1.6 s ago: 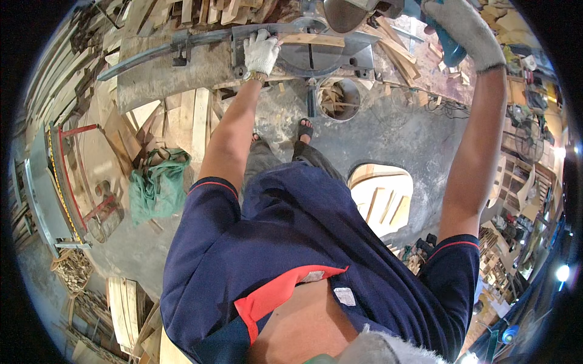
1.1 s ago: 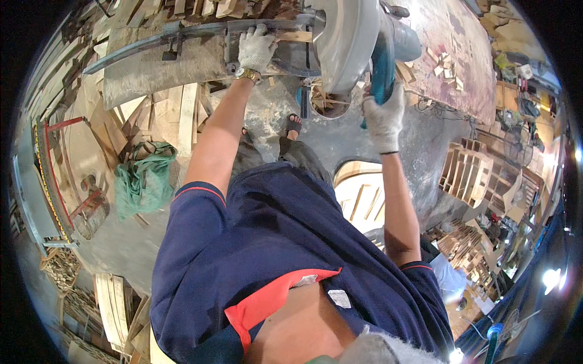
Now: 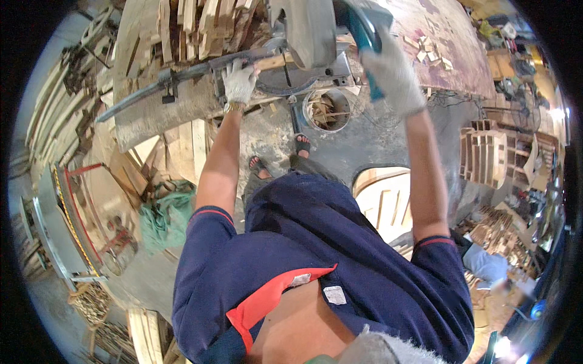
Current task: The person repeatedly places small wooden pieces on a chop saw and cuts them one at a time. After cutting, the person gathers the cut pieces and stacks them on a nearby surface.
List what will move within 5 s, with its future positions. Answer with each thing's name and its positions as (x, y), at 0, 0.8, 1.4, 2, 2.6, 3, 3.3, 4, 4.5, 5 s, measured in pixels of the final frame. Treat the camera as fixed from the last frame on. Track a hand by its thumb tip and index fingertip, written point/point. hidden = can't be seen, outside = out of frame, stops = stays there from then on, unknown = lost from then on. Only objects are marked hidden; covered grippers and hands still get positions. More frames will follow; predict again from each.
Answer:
chop saw head with teal handle: (332, 29) (350, 8) stops
short pale wooden strip: (273, 62) (298, 57) (269, 68) (266, 62) stops
left hand: (258, 73)/(253, 68) (291, 87)/(283, 76) (259, 76)/(252, 68) (253, 71)/(249, 69) (254, 69)/(248, 67) stops
right hand: (362, 51)/(363, 37) (379, 78)/(376, 79) (384, 119)/(378, 120) (359, 165)/(360, 166) (357, 178)/(358, 179) (358, 176)/(359, 177) (358, 178)/(359, 180) (358, 179)/(360, 179) (356, 179)/(359, 180) (362, 165)/(361, 168)

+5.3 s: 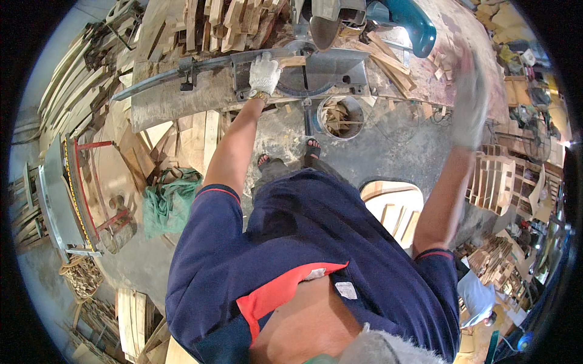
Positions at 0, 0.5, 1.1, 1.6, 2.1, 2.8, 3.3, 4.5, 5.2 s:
chop saw head with teal handle: (369, 14) (348, 49) (343, 61) (343, 62) (347, 44) (390, 14) stops
short pale wooden strip: (290, 62) (295, 62) (294, 63) (293, 63) (288, 62) (304, 132) hidden hidden hidden
slightly curved wooden strip: (383, 57) (383, 57) (383, 57) (383, 57) (383, 57) (383, 57) (372, 55) (308, 66) (312, 73)
left hand: (283, 68)/(274, 65) (286, 67)/(279, 65) (284, 73)/(280, 67) (281, 71)/(279, 68) (280, 69)/(274, 66) (296, 141)/(286, 133) (309, 140)/(299, 127) (269, 90)/(259, 82) (285, 92)/(276, 83)
right hand: (460, 66)/(456, 50) (368, 82)/(377, 71) (358, 112)/(366, 103) (352, 116)/(363, 104) (369, 76)/(377, 64) (314, 129)/(310, 128) (399, 65)/(407, 59) (347, 73)/(356, 61) (328, 85)/(324, 87)

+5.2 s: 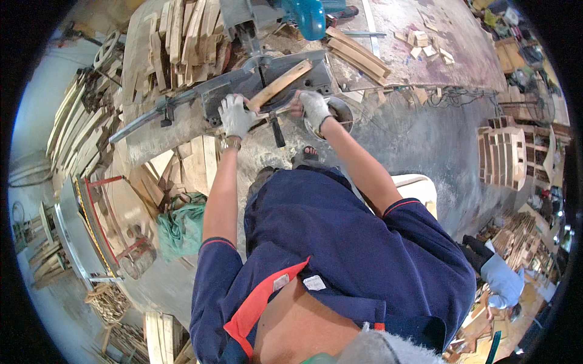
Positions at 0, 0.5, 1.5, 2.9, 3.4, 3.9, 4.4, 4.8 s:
slightly curved wooden strip: (280, 84) (358, 100) (355, 143) (358, 121) (392, 83) (360, 114) (292, 90) (275, 84)
left hand: (256, 108)/(245, 102) (297, 151)/(284, 140) (309, 165)/(301, 157) (311, 160)/(304, 152) (313, 158)/(303, 153) (314, 159)/(307, 151) (275, 127)/(262, 119) (244, 117)/(235, 110)
right hand: (296, 92)/(293, 95) (352, 111)/(347, 117) (350, 146)/(350, 160) (355, 136)/(359, 138) (378, 113)/(370, 121) (357, 133)/(350, 144) (279, 93)/(277, 97) (288, 94)/(294, 85)

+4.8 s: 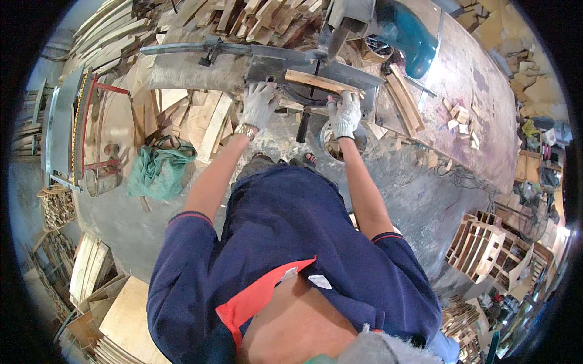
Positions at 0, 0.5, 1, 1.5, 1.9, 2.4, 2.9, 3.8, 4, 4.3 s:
chop saw head with teal handle: (383, 25) (383, 25) (383, 25) (383, 25) (383, 25) (383, 25) (383, 25) (353, 75) (354, 80) (346, 73)
slightly curved wooden strip: (323, 84) (315, 74) (319, 75) (318, 74) (318, 75) (318, 75) (326, 77) (310, 73) (311, 74) (302, 72)
left hand: (279, 97)/(274, 86) (287, 75)/(285, 74) (287, 76)/(285, 73) (287, 76)/(286, 73) (287, 76)/(286, 73) (289, 75)/(286, 73) (297, 75)/(289, 71) (298, 77)/(292, 72) (295, 79)/(292, 72) (288, 73)/(286, 65)
right hand: (329, 99)/(338, 95) (328, 87)/(333, 80) (328, 92)/(334, 82) (329, 92)/(333, 83) (329, 92)/(333, 84) (329, 92)/(333, 83) (352, 88)/(356, 83) (352, 131)/(366, 122) (342, 134)/(365, 122) (329, 124)/(355, 114)

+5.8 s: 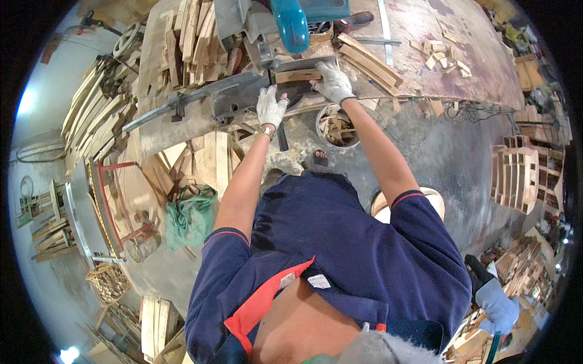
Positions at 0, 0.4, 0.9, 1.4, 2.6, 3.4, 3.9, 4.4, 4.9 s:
slightly curved wooden strip: (299, 76) (287, 112) (279, 154) (279, 166) (279, 161) (274, 89) (272, 82) stops
left hand: (283, 95)/(274, 86) (257, 112)/(260, 108) (256, 146)/(263, 146) (258, 157)/(267, 156) (262, 161)/(263, 157) (257, 102)/(253, 100) (255, 97)/(253, 93) stops
right hand: (315, 81)/(321, 67) (309, 115)/(307, 102) (292, 166)/(298, 157) (289, 177)/(294, 161) (292, 169)/(291, 151) (288, 92)/(297, 71) (290, 86)/(300, 78) stops

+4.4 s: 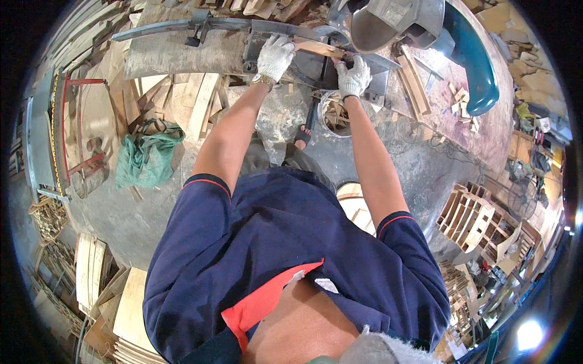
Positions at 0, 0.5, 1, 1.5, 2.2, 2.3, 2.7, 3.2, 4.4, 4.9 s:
chop saw head with teal handle: (433, 35) (433, 35) (433, 35) (433, 35) (402, 59) (387, 66) (376, 70) (367, 64) (406, 14) (406, 14)
slightly curved wooden strip: (319, 48) (320, 48) (320, 49) (321, 49) (322, 49) (320, 49) (316, 49) (313, 48) (278, 133) (431, 119)
left hand: (294, 52)/(293, 47) (294, 52)/(294, 46) (294, 53)/(294, 46) (298, 50)/(292, 47) (304, 51)/(297, 47) (305, 51)/(299, 46) (300, 56)/(299, 49) (298, 51)/(297, 45) (271, 133)/(261, 121) (359, 143)/(363, 120)
right hand: (334, 60)/(348, 60) (334, 60)/(349, 59) (334, 60)/(349, 60) (339, 62)/(351, 59) (416, 86)/(426, 68) (386, 110)/(400, 96) (366, 124)/(380, 116) (355, 117)/(376, 106) (350, 110)/(356, 102) (436, 131)/(431, 127)

